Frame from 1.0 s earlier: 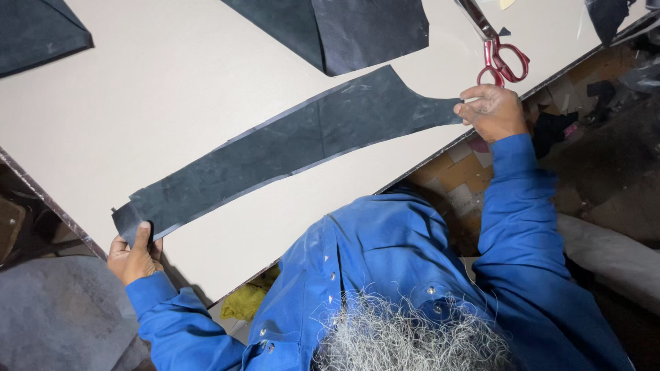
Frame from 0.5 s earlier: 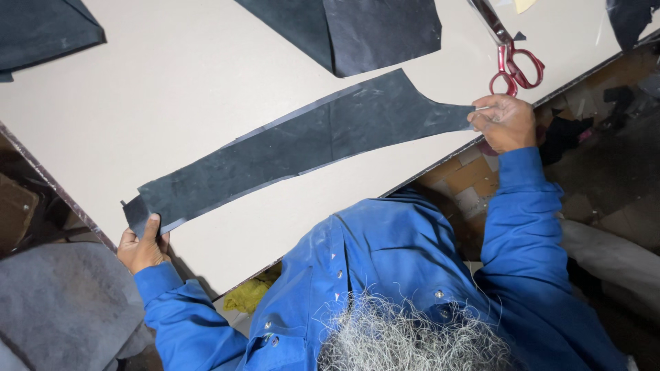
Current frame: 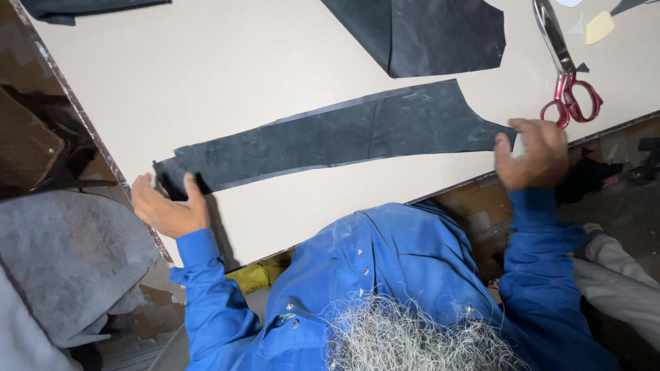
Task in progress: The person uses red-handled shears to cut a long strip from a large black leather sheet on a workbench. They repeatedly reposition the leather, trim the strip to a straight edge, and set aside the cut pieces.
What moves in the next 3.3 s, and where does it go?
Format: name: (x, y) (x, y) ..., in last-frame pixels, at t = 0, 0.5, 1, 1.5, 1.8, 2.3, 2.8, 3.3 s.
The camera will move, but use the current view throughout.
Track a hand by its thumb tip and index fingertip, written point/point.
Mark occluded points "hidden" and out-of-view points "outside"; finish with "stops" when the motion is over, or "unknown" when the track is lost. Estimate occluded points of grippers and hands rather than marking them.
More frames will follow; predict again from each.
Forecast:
left hand: (188, 181)/(150, 180) (282, 185)/(263, 155) (287, 189)/(266, 160) (282, 191)/(265, 164) (273, 187)/(252, 164) (219, 194)/(199, 181) (227, 191)/(203, 178) (232, 189)/(204, 176)
right hand: (501, 139)/(510, 129) (456, 154)/(461, 140) (475, 156)/(475, 139) (453, 152)/(457, 133) (496, 142)/(504, 124) (527, 135)/(532, 121) (527, 123)/(547, 104) (549, 121)/(561, 108)

